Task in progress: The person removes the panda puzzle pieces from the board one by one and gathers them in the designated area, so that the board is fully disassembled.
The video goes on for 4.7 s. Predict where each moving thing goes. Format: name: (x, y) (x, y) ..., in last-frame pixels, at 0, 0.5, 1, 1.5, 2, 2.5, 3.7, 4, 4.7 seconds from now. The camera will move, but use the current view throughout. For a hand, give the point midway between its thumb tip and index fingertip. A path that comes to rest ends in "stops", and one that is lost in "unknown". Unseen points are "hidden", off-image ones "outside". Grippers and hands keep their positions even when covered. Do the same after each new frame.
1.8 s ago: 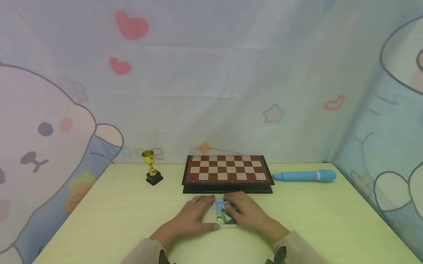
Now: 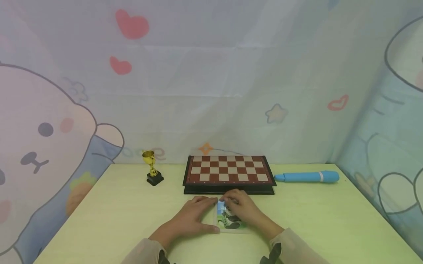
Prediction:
blue sky corner puzzle piece: (221, 204) (223, 203) (223, 204) (254, 202) (255, 204) stops
right hand: (221, 197) (219, 199) (219, 201) (248, 197) (249, 198) (250, 197) (219, 202) stops

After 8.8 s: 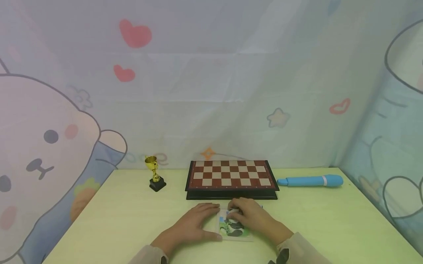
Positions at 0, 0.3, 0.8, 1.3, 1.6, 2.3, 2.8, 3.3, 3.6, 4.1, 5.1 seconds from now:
panda forehead puzzle piece: (231, 211) (232, 211) (233, 209) (257, 204) (277, 204) (275, 208) (272, 208) hidden hidden hidden hidden
right hand: (225, 208) (225, 208) (225, 205) (247, 199) (266, 200) (264, 203) (263, 201) (246, 208) (235, 207) stops

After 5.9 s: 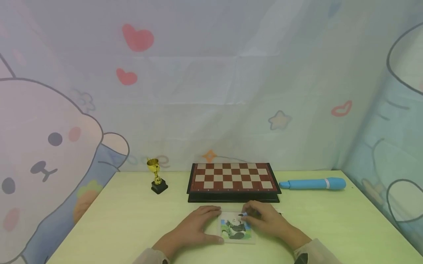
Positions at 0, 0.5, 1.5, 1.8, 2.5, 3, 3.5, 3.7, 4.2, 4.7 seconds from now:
panda ear corner puzzle piece: (244, 214) (248, 213) (290, 205) (289, 207) (289, 210) stops
right hand: (239, 210) (243, 209) (282, 200) (282, 202) (283, 204) (283, 199) (227, 214) (222, 216) stops

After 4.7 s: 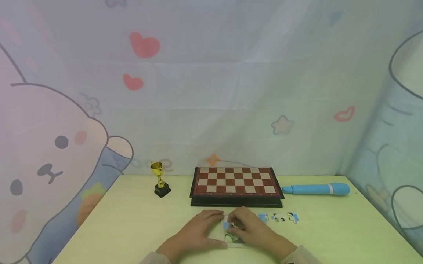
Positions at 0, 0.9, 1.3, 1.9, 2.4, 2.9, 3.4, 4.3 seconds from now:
blue and green edge puzzle piece: (227, 226) (228, 228) (229, 227) (229, 228) (237, 226) (269, 222) (266, 227) (266, 228)
right hand: (225, 220) (225, 222) (226, 222) (226, 223) (234, 220) (263, 217) (261, 222) (261, 223)

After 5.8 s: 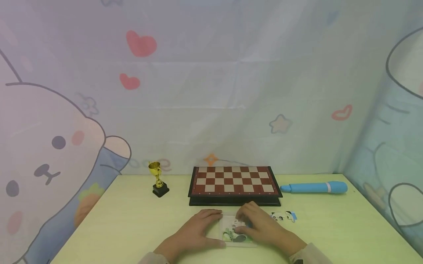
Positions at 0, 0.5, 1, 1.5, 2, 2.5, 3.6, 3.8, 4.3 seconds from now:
panda face puzzle piece: (237, 225) (237, 225) (237, 225) (237, 224) (237, 221) (247, 217) (282, 227) stops
right hand: (232, 218) (231, 218) (231, 219) (231, 218) (232, 216) (242, 211) (273, 219) (274, 219) (269, 217)

